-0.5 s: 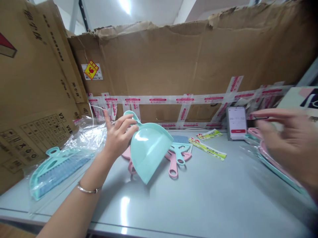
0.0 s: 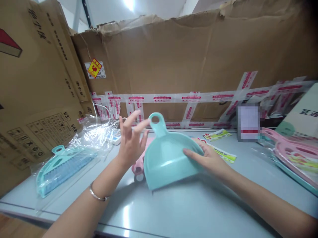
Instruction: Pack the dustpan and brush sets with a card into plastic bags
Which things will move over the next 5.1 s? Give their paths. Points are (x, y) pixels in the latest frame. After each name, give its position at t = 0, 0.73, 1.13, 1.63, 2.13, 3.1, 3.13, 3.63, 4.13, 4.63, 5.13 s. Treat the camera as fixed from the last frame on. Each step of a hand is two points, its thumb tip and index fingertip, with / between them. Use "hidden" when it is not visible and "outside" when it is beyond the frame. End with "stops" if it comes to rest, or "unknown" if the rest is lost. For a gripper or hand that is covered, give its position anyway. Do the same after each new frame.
teal dustpan: (170, 157) (164, 134) (166, 141) (165, 141) (174, 158) (185, 169) (184, 170) (178, 165) (176, 156) (172, 152) (169, 150)
teal brush with blue bristles: (185, 150) (184, 152) (188, 161) (241, 114) (184, 151) (184, 163) (184, 163) (176, 160) (175, 152) (171, 148) (168, 146)
yellow-green label card: (220, 153) (220, 153) (220, 153) (220, 153) (220, 153) (220, 153) (220, 153) (220, 153) (220, 153) (225, 150) (223, 138)
left hand: (146, 131)/(148, 124) (150, 134)/(150, 132) (152, 136)/(153, 131) (151, 135)/(152, 127) (164, 138)/(169, 138) (173, 151)/(174, 143) (173, 150)/(174, 143) (168, 145)/(168, 145) (165, 142)/(164, 140) (162, 137)/(160, 135) (160, 136)/(158, 135)
right hand: (182, 146)/(180, 142) (192, 151)/(183, 148) (192, 151)/(190, 150) (257, 110)/(254, 112) (192, 138)/(188, 138) (180, 142)/(178, 144) (179, 141)/(178, 144) (174, 138)/(175, 144) (200, 129)/(197, 132) (226, 157)/(233, 155) (225, 138)/(227, 134)

